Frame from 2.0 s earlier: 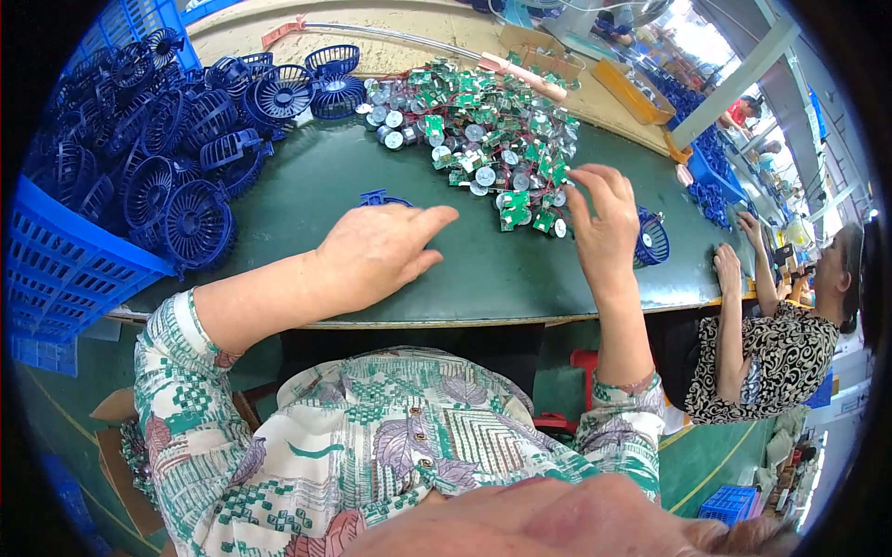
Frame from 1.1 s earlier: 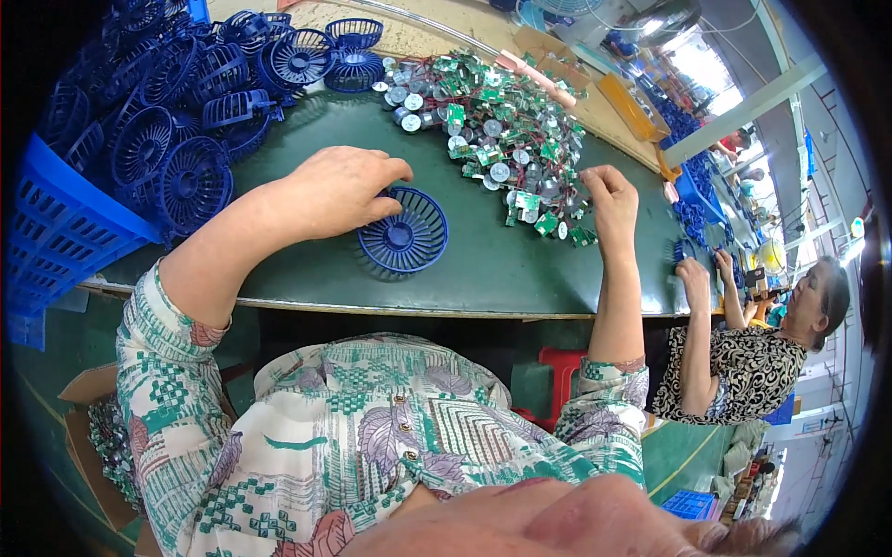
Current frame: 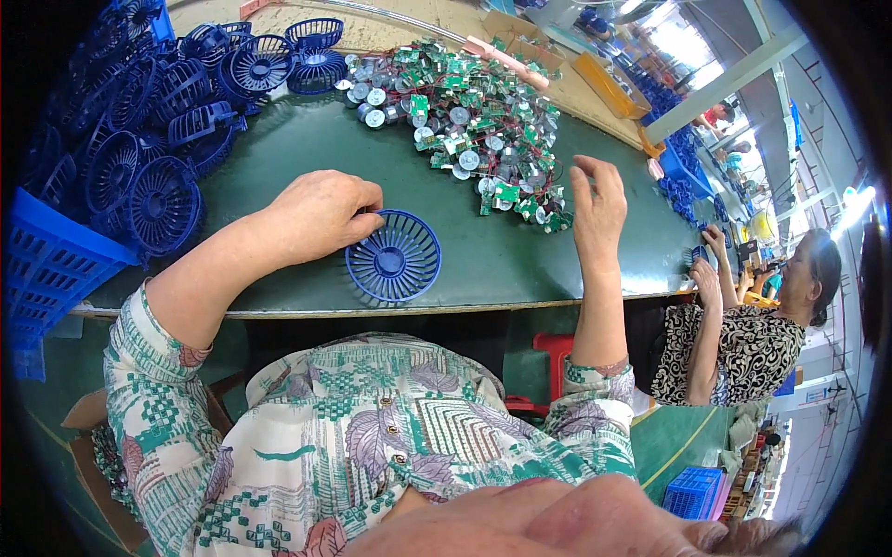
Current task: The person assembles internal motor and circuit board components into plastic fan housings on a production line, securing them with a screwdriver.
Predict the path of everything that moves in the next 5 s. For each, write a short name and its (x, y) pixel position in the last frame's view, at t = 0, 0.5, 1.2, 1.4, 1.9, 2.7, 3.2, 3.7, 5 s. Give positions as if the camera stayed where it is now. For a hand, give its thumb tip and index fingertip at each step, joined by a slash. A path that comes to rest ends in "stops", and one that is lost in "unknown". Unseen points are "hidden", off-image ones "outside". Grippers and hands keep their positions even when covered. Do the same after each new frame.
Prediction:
blue plastic fan housing: (393, 256) (399, 257) (402, 248) (400, 243) (391, 237) (394, 240) (398, 253) (395, 281) (397, 269)
small motor wired to green circuit board: hidden hidden hidden hidden hidden hidden hidden (504, 225) (531, 260)
small motor wired to green circuit board: hidden hidden hidden hidden hidden hidden hidden (541, 158) (441, 204)
tangled bunch of motors and circuit boards: hidden (574, 147) (584, 169) (600, 168) (605, 190) (609, 175) (609, 175) hidden hidden
left hand: (374, 222)/(364, 216) (382, 224)/(374, 217) (383, 212)/(378, 207) (382, 210)/(377, 203) (370, 206)/(375, 195) (372, 210)/(372, 202) (376, 221)/(383, 212) (378, 246)/(387, 239) (349, 276)/(406, 211)
right hand: (575, 171)/(578, 163) (591, 111)/(584, 114) (616, 142)/(612, 150) (633, 147)/(628, 151) (627, 157)/(621, 163) (682, 124)/(682, 122) (642, 109)/(640, 121) (559, 101)/(546, 109) (528, 249)/(526, 244)

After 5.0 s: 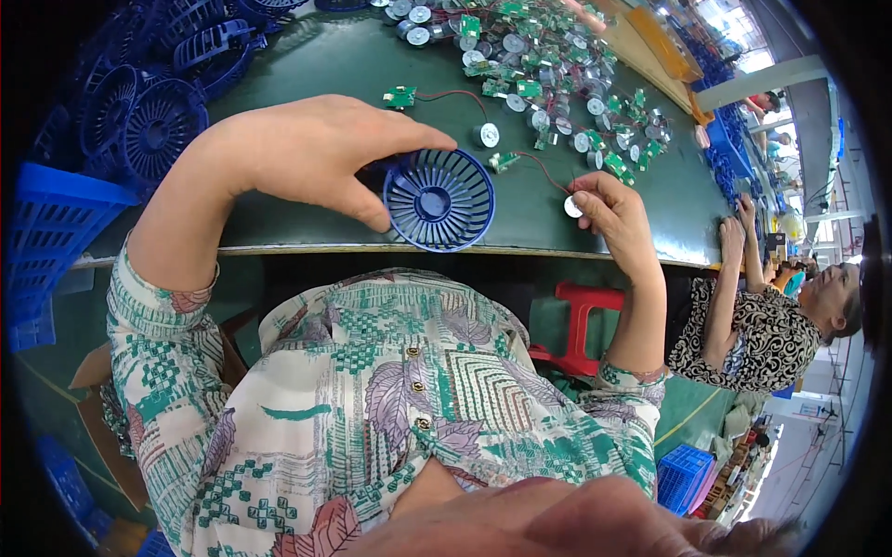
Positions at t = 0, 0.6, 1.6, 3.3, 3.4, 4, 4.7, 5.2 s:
blue plastic fan housing: (438, 199) (500, 241) (508, 238) (715, 207) (715, 207) hidden hidden hidden
blue plastic fan housing: hidden hidden hidden (425, 191) (424, 189) (439, 189) (442, 178) (440, 177)
small motor wired to green circuit board: (574, 205) (566, 231) (495, 230) hidden hidden hidden hidden hidden
small motor wired to green circuit board: (486, 134) (486, 134) (486, 134) (524, 173) (527, 175) (442, 188) (428, 177) (434, 178)
left hand: (378, 206)/(448, 137) (437, 244)/(464, 223) (442, 247)/(451, 229) (396, 139)/(391, 149) (396, 140)/(390, 151) (405, 149)/(399, 160) (412, 136)/(404, 148) (403, 142)/(392, 152)
right hand: (573, 193)/(570, 188) (553, 249)/(566, 225) (500, 300)/(501, 234) (523, 171)/(531, 164) (529, 174)/(537, 168) (445, 209)/(454, 181) (435, 247)/(449, 176) (432, 236)/(426, 190)

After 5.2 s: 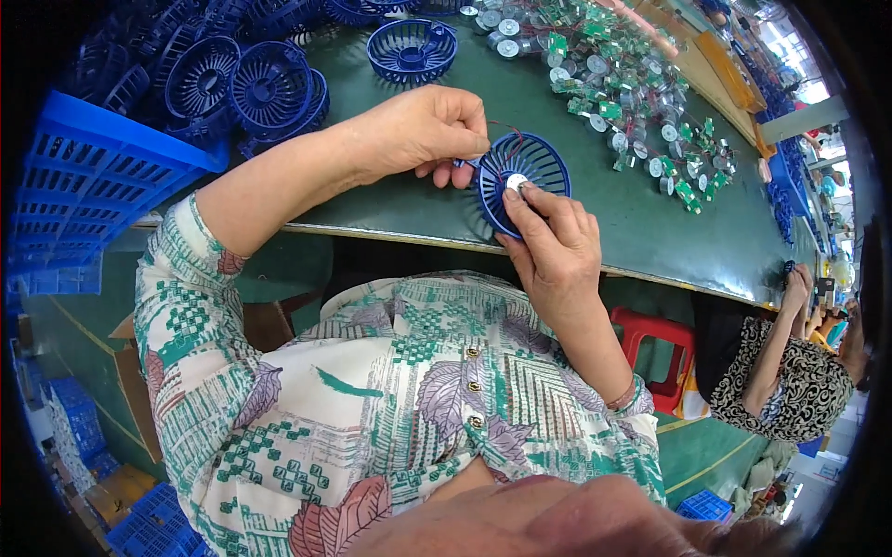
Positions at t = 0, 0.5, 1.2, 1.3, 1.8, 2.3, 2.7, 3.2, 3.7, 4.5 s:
blue plastic fan housing: (523, 184) (527, 185) (600, 187) (695, 209) (747, 240) (747, 240) hidden hidden hidden hidden
blue plastic fan housing: (411, 50) (411, 50) (411, 50) (424, 49) (471, 83) (487, 107) (499, 128) (508, 135) (516, 200) (510, 202)
small motor wired to green circuit board: (517, 184) (520, 185) (614, 192) (704, 213) hidden hidden hidden hidden hidden hidden
small motor wired to green circuit board: hidden hidden hidden hidden hidden (718, 158) (606, 219) (574, 197) (544, 199) (543, 205)
left hand: (490, 146)/(478, 154) (495, 151)/(481, 154) (451, 96)/(459, 77) (422, 57)/(426, 27) (452, 105)/(450, 94) (446, 115)/(439, 91) (427, 146)/(449, 123) (444, 131)/(456, 105) (474, 206)/(492, 183) (484, 214)/(499, 188)
right hand: (507, 240)/(508, 195) (507, 239)/(511, 198) (565, 233)/(596, 202) (661, 231)/(690, 213) (704, 178)/(711, 172) (730, 149)/(727, 150) (647, 174)/(650, 171) (562, 205)/(585, 196) (540, 215)/(551, 191) (545, 224)/(557, 205)

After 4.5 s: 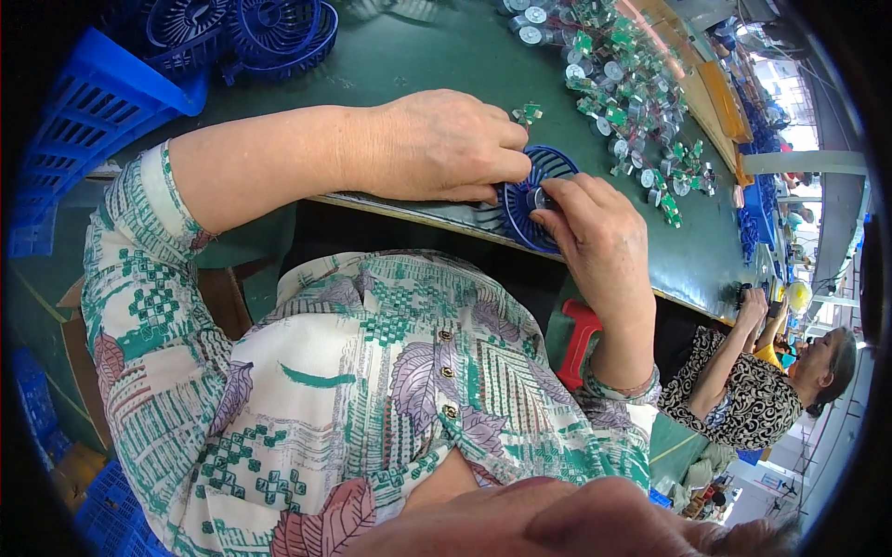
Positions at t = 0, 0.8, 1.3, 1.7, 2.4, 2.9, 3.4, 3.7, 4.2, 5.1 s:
blue plastic fan housing: (541, 198) (540, 191) (589, 213) (721, 256) (754, 268) (754, 268) hidden hidden hidden hidden
blue plastic fan housing: outside outside outside outside (510, 99) (520, 112) (527, 118) (530, 127) (531, 133) (523, 183)
small motor wired to green circuit board: (541, 198) (534, 197) (541, 195) (682, 244) hidden hidden hidden hidden hidden hidden
small motor wired to green circuit board: hidden hidden hidden hidden hidden hidden (650, 196) (654, 205) (639, 159) (589, 194)
left hand: (477, 198)/(499, 173) (473, 203)/(489, 179) (430, 7)/outside outside (481, 93)/(491, 65) (432, 58)/(495, 61) (460, 114)/(482, 99) (465, 117)/(482, 105) (468, 125)/(480, 115) (454, 161)/(468, 155)
right hand: (539, 217)/(555, 201) (529, 241)/(544, 180) (516, 245)/(538, 204) (651, 255)/(678, 247) (666, 214)/(674, 202) (656, 169)/(658, 161) (684, 174)/(688, 169) (672, 178)/(672, 173) (640, 132)/(645, 136) (592, 153)/(595, 155)

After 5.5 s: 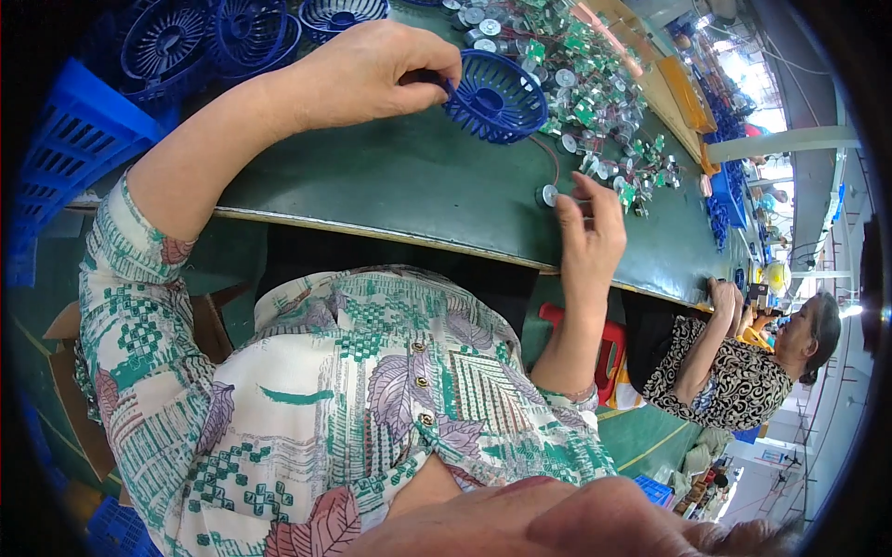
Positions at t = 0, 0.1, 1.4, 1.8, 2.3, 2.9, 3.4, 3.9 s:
blue plastic fan housing: (495, 97) (502, 127) (506, 205) (510, 206) (506, 209) (504, 203) (502, 195) (674, 238)
blue plastic fan housing: (343, 13) (343, 13) (343, 13) (343, 13) (343, 13) (343, 13) (346, 12) (484, 163)
small motor wired to green circuit board: (551, 195) (548, 193) (507, 207) (507, 206) (502, 211) (499, 201) (501, 195) hidden
left hand: (425, 96)/(436, 85) (430, 120)/(444, 109) (450, 201)/(459, 186) (451, 199)/(460, 187) (449, 206)/(455, 191) (443, 205)/(457, 188) (350, 39)/(348, 26) (415, 168)/(437, 160)
right hand: (553, 195)/(571, 178) (535, 196)/(552, 184) (509, 227)/(499, 199) (503, 221)/(505, 197) (505, 226)/(505, 203) (487, 271)/(497, 207) (485, 248)/(503, 209) (675, 239)/(689, 234)

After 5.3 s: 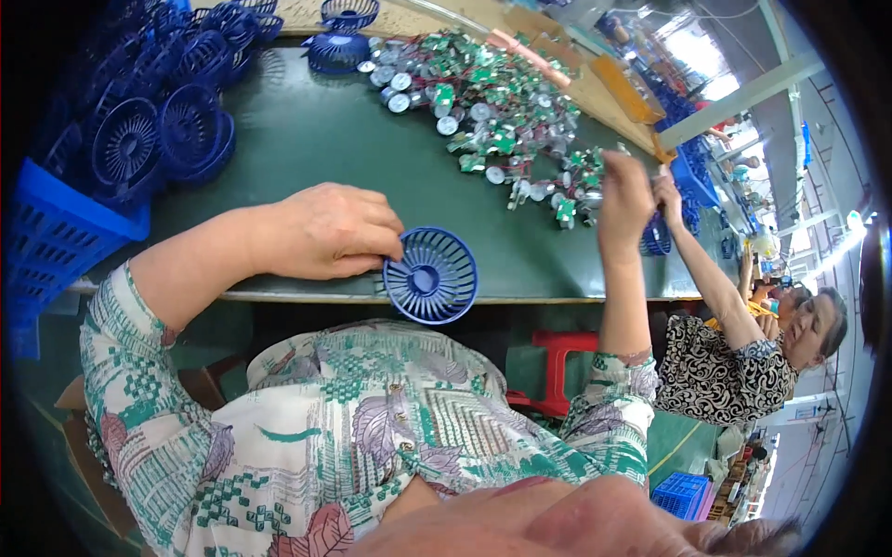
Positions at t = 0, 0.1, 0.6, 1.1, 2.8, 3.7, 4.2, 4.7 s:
blue plastic fan housing: (429, 276) (431, 277) (430, 275) (431, 261) (430, 252) (432, 252) (491, 232) (678, 209)
blue plastic fan housing: (339, 53) (339, 53) (339, 53) (339, 53) (339, 53) (339, 53) (336, 45) (325, 77)
small motor wired to green circuit board: (602, 181) (519, 200) (510, 219) (504, 234) (447, 250) (433, 250) (475, 229) hidden
left hand: (373, 268)/(389, 256) (376, 269)/(390, 257) (374, 270)/(390, 258) (375, 260)/(392, 248) (396, 257)/(401, 242) (388, 251)/(409, 227) (317, 72)/(333, 28) (300, 106)/(309, 70)
right hand: (606, 172)/(604, 155) (529, 202)/(514, 183) (511, 238)/(516, 211) (502, 244)/(511, 234) (451, 264)/(454, 240) (444, 308)/(429, 251) (465, 286)/(474, 244) (663, 212)/(675, 207)

